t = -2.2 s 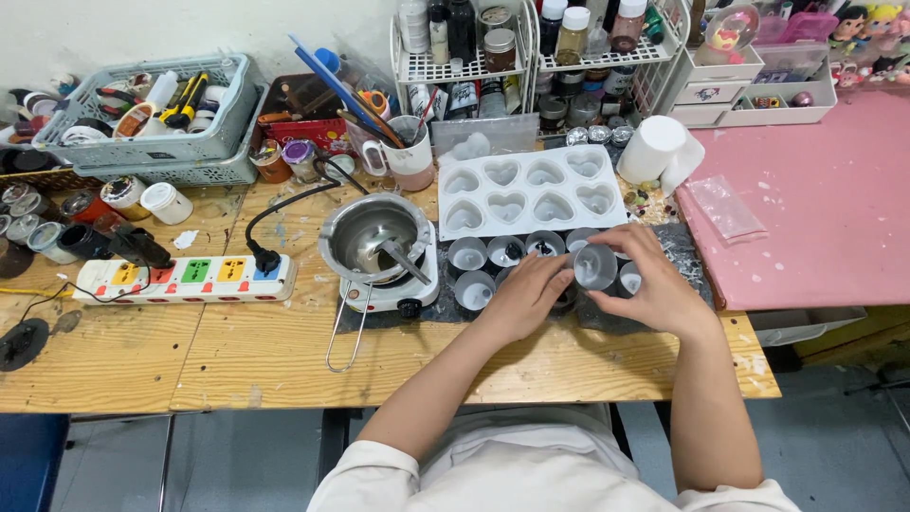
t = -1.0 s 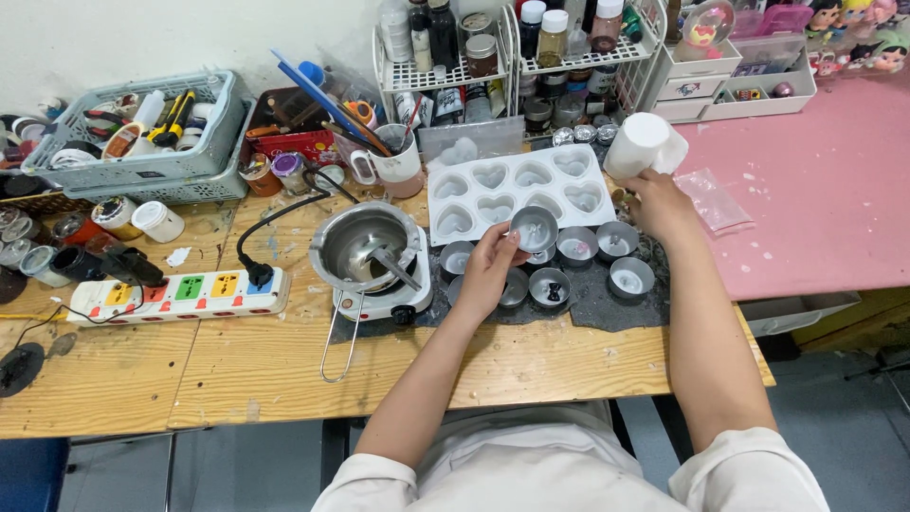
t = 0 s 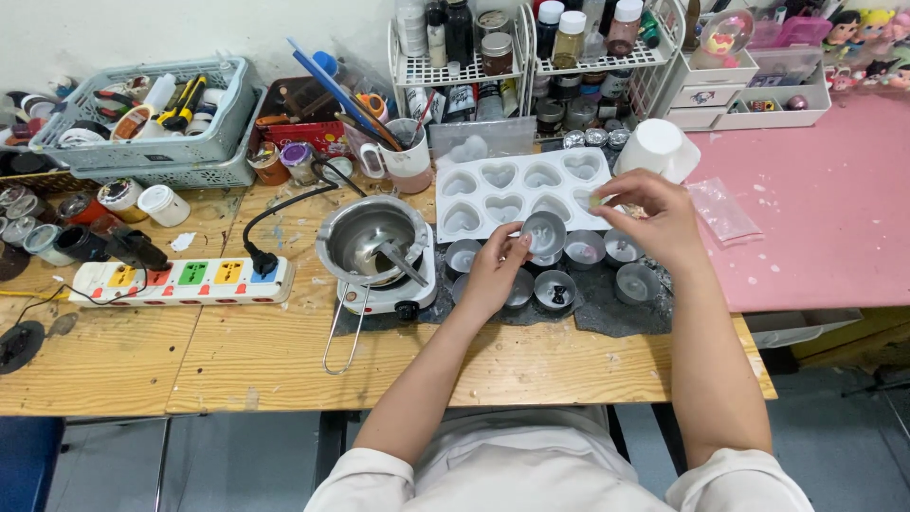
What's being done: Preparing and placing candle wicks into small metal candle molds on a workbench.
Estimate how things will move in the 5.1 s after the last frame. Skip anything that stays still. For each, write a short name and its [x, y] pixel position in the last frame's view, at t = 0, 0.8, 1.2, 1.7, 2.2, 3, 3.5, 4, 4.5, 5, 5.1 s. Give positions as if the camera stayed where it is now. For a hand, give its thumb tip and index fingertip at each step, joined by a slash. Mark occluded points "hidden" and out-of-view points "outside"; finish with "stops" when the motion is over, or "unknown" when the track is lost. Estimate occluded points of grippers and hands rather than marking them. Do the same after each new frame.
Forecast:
small gray round mold cup: [543, 235] [542, 247] [540, 246] [542, 234] [527, 234] [528, 234] [526, 235] [568, 250] [601, 288] stops
tiny green charm: [594, 203] [547, 245] [543, 243] [538, 240] [534, 238] [531, 240] [530, 238] [571, 259] [606, 295] stops
left hand: [527, 240]/[525, 227] [521, 244]/[527, 236] [519, 244]/[522, 235] [528, 251]/[514, 220] [532, 261]/[510, 216] [529, 261]/[517, 212] [531, 261]/[512, 212] [562, 287]/[543, 223] [566, 311]/[567, 273] [579, 321]/[582, 283] [580, 321]/[584, 284]
right hand: [597, 211]/[603, 195] [556, 254]/[548, 243] [560, 249]/[562, 228] [560, 251]/[558, 237] [546, 261]/[541, 248] [542, 258]/[533, 240] [539, 259]/[539, 228] [583, 237]/[581, 228] [611, 277]/[609, 268] [627, 310]/[646, 270] [627, 311]/[644, 266]

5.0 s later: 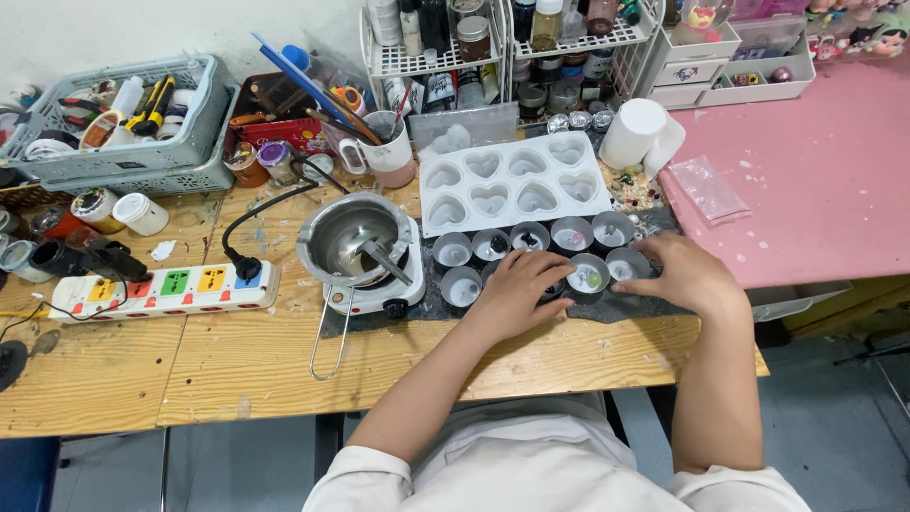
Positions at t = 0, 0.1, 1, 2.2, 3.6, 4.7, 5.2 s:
small gray round mold cup: [627, 267] [628, 267] [528, 233] [523, 232] [507, 240] stops
left hand: [570, 307]/[571, 268] [571, 307]/[574, 269] [542, 258]/[516, 210] [535, 254]/[511, 209] [524, 254]/[490, 221] [521, 243]/[487, 219] [530, 248]/[488, 219]
right hand: [618, 293]/[636, 252] [618, 294]/[634, 247] [582, 202]/[582, 164] [626, 189]/[628, 172] [515, 237]/[520, 231] [521, 251]/[513, 238] [528, 246]/[516, 235]

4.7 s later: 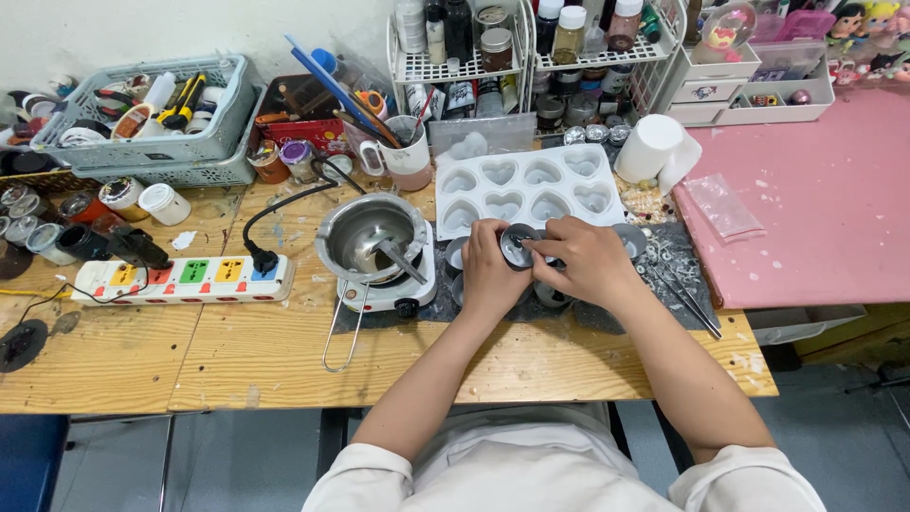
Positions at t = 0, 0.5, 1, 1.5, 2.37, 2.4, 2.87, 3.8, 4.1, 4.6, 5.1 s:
small gray round mold cup: [519, 246] [521, 247] [519, 245] [538, 253] [644, 284] [644, 284] [636, 284] stops
small gray round mold cup: [458, 255] [458, 255] [458, 255] [458, 255] [458, 255] [458, 255] [458, 255] [460, 256] [457, 242] [492, 227] [513, 227]
tiny black charm: [522, 243] [522, 242] [531, 244] [539, 246] [643, 283] stops
left hand: [536, 252]/[504, 226] [545, 257]/[505, 226] [540, 256]/[503, 226] [562, 272]/[521, 230] [565, 291]/[566, 272] [566, 292]/[567, 274] [558, 315]/[548, 277] [494, 306]/[467, 277] [493, 306]/[467, 278] [485, 244]/[475, 220] [497, 216]/[511, 210]
right hand: [537, 260]/[529, 247] [544, 255]/[532, 243] [540, 258]/[526, 245] [552, 238]/[551, 234] [657, 272]/[660, 268] [655, 272]/[658, 268] [627, 241]/[630, 234] [493, 270]/[451, 244] [483, 259]/[450, 223] [505, 256]/[488, 203] [585, 197]/[594, 156]

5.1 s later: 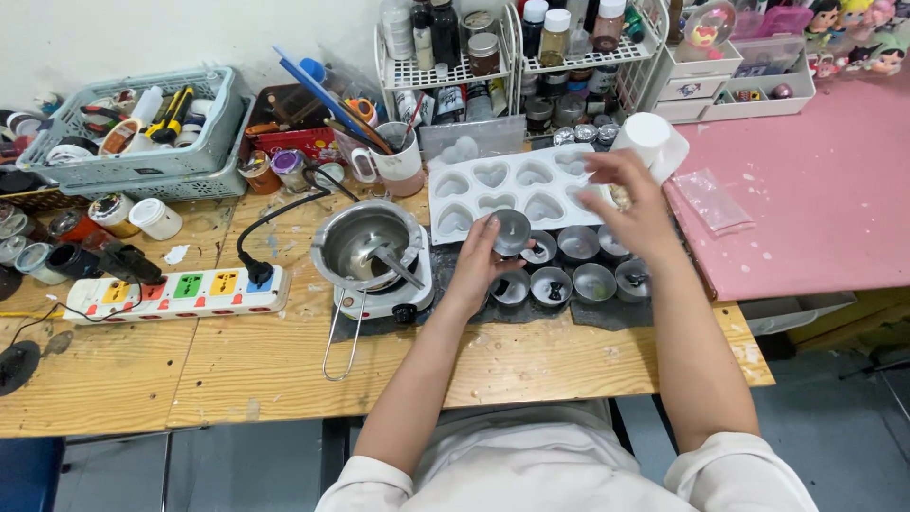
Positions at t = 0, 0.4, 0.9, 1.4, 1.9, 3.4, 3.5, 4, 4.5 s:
small gray round mold cup: [509, 232] [519, 232] [519, 235] [518, 236] [519, 237] [521, 247] stops
left hand: [492, 221]/[506, 215] [490, 228]/[507, 221] [489, 230]/[506, 223] [489, 232]/[502, 225] [491, 233]/[502, 228] [530, 271]/[509, 226] stops
right hand: [579, 198]/[585, 158] [660, 206]/[660, 194] [660, 216]/[665, 196] [645, 228]/[660, 204] [653, 223]/[653, 215] [570, 232]/[569, 217] [555, 248]/[551, 231] [532, 264]/[529, 250] [537, 273]/[522, 261]

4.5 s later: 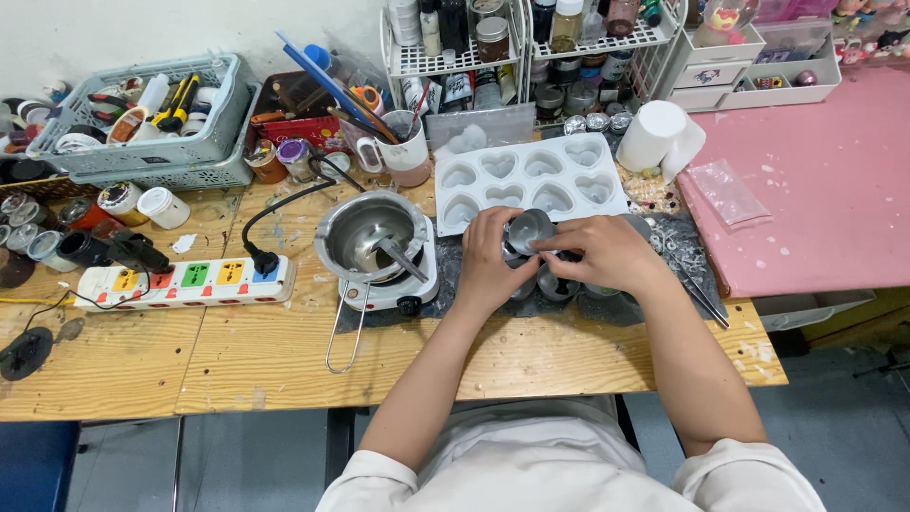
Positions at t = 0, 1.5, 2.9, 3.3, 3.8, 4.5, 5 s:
right hand: [548, 260]/[533, 248] [545, 256]/[532, 245] [664, 193]/[664, 184] [660, 196]/[660, 184] [647, 189]/[647, 173] [550, 225]/[554, 208] [529, 248]/[531, 234]

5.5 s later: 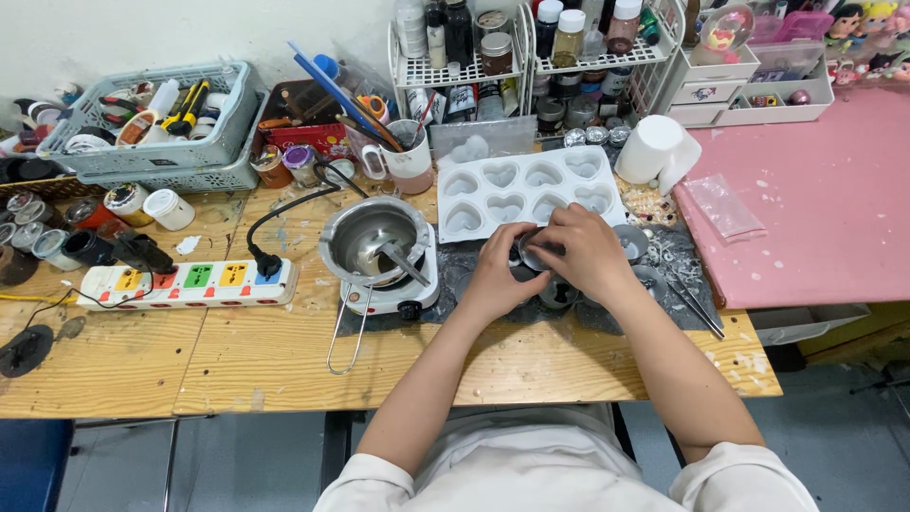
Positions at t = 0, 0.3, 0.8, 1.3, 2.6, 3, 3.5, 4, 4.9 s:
small gray round mold cup: [535, 250] [534, 246] [534, 247] [539, 245] [528, 241] [493, 237] [479, 246] hidden hidden
left hand: [548, 277]/[532, 227] [544, 275]/[530, 225] [544, 274]/[530, 225] [546, 270]/[530, 222] [538, 265]/[517, 215] [508, 258]/[481, 215] [495, 263]/[470, 226] [509, 259]/[487, 229] [488, 253]/[476, 232]
right hand: [535, 254]/[535, 244] [539, 256]/[534, 245] [542, 254]/[538, 250] [573, 221]/[559, 213] [645, 202]/[650, 192] [647, 205]/[653, 199] [648, 204]/[655, 199] [650, 208]/[655, 200] [638, 237]/[641, 226]

